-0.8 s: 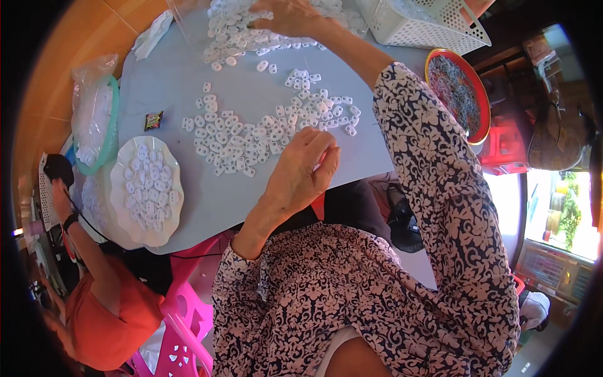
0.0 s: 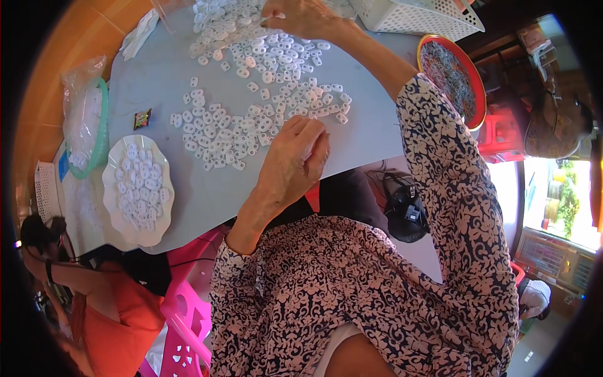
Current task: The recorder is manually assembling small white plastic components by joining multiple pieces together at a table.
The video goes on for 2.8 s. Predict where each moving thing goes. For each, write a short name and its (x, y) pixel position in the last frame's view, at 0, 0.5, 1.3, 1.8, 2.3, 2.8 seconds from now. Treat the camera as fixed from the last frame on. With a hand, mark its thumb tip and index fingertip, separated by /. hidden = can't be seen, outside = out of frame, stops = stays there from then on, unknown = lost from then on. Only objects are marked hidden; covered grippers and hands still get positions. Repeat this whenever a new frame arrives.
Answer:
small white plastic piece: hidden hidden (309, 51) (309, 62) (301, 102) (298, 110)
left hand: (321, 142)/(318, 139) (314, 136)/(316, 133) (314, 135)/(314, 133) (315, 135)/(315, 132) (298, 106)/(300, 110) (296, 111)/(299, 114)
right hand: (263, 26)/(266, 15) (308, 41)/(304, 40) (311, 60)/(307, 51) (313, 64)/(311, 57) (307, 94)/(298, 91) (307, 108)/(304, 106)

